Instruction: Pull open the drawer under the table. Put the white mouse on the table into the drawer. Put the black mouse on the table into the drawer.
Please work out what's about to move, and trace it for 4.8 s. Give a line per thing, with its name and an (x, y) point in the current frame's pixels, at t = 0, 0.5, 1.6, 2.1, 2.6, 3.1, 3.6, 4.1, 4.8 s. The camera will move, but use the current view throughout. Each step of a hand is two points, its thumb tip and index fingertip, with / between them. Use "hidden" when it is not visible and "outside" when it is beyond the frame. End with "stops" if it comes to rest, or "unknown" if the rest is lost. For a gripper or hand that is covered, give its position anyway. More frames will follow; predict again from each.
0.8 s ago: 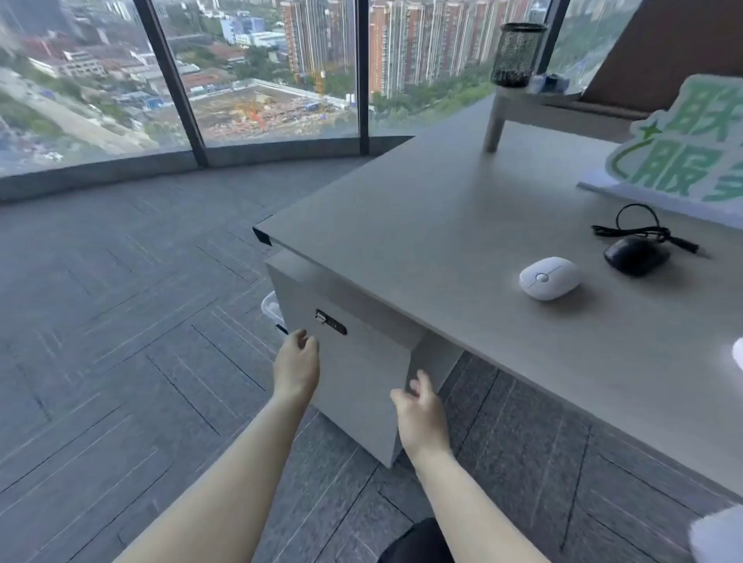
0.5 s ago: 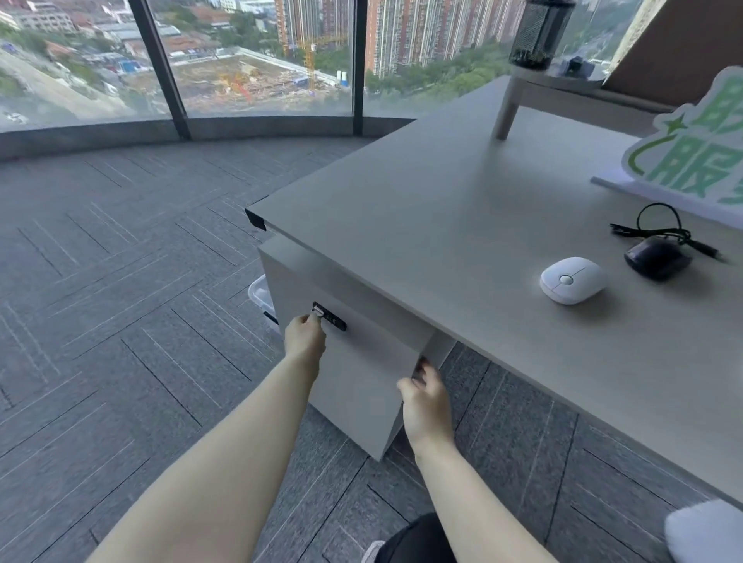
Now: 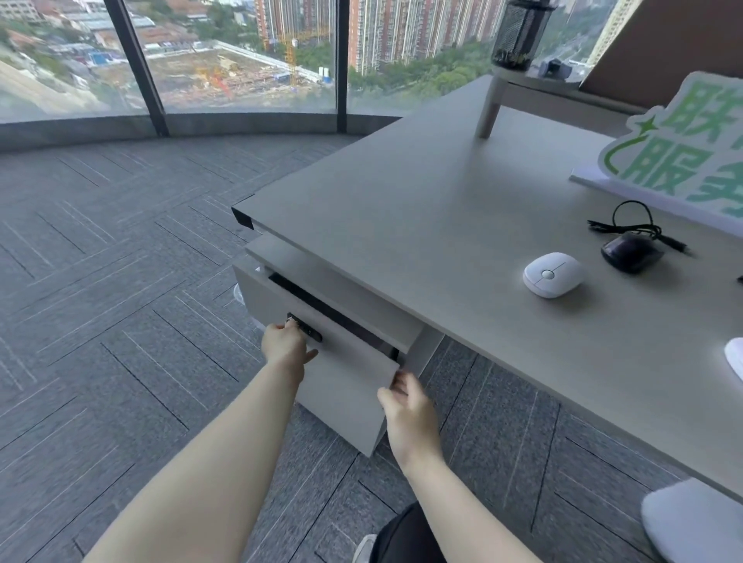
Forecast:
gray desk drawer: (322, 325) (269, 396) (239, 419) stops
white wireless mouse: (553, 275) (553, 275) (553, 275) (573, 272) (258, 323) (256, 366) hidden hidden hidden
white wireless mouse: (736, 358) (736, 358) (736, 358) (692, 345) (344, 343) (331, 370) (318, 395) stops
black wired mouse: (632, 252) (632, 252) (632, 252) (632, 252) (632, 252) (632, 252) (632, 252) (632, 252) (655, 210)
left hand: (292, 322)/(295, 326) (176, 437)/(184, 433) (534, 304)/(516, 267) (581, 287)/(569, 251) (277, 335)/(246, 308) (268, 374)/(248, 362) (300, 271)/(304, 259) (662, 277)/(635, 227) (682, 226)/(655, 187)
right hand: (383, 388)/(384, 374) (278, 524)/(291, 548) (712, 367)/(727, 328) (724, 364)/(740, 324) (338, 366)/(341, 315) (304, 386)/(300, 361) (361, 291)/(360, 263) outside outside

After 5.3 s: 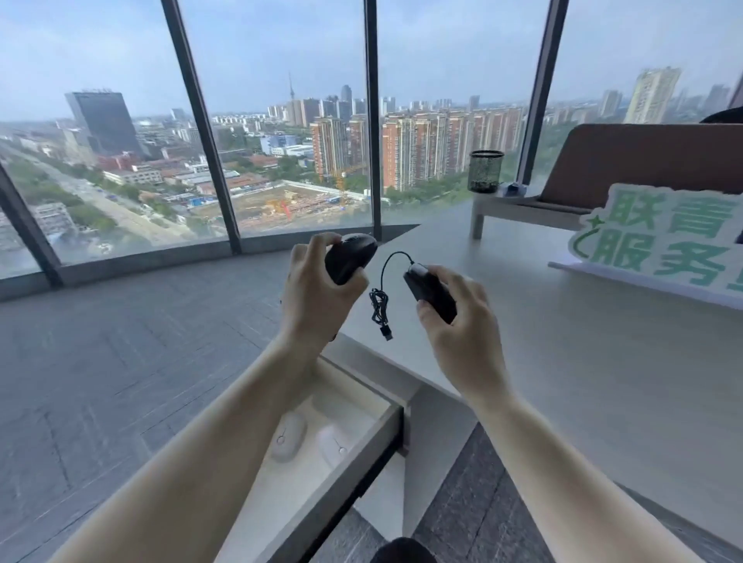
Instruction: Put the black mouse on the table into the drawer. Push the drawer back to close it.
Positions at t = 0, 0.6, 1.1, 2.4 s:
gray desk drawer: (296, 464) (296, 464) (296, 464) (307, 434)
black wired mouse: (349, 257) (237, 448) (250, 475) (279, 453)
black wired mouse: (431, 293) (281, 461) (272, 491) (311, 460)
left hand: (360, 269)/(343, 238) (242, 457)/(225, 441) (244, 476)/(236, 465) (245, 478)/(236, 446)
right hand: (421, 303)/(422, 267) (278, 469)/(284, 436) (266, 492)/(277, 463) (289, 532)/(317, 517)

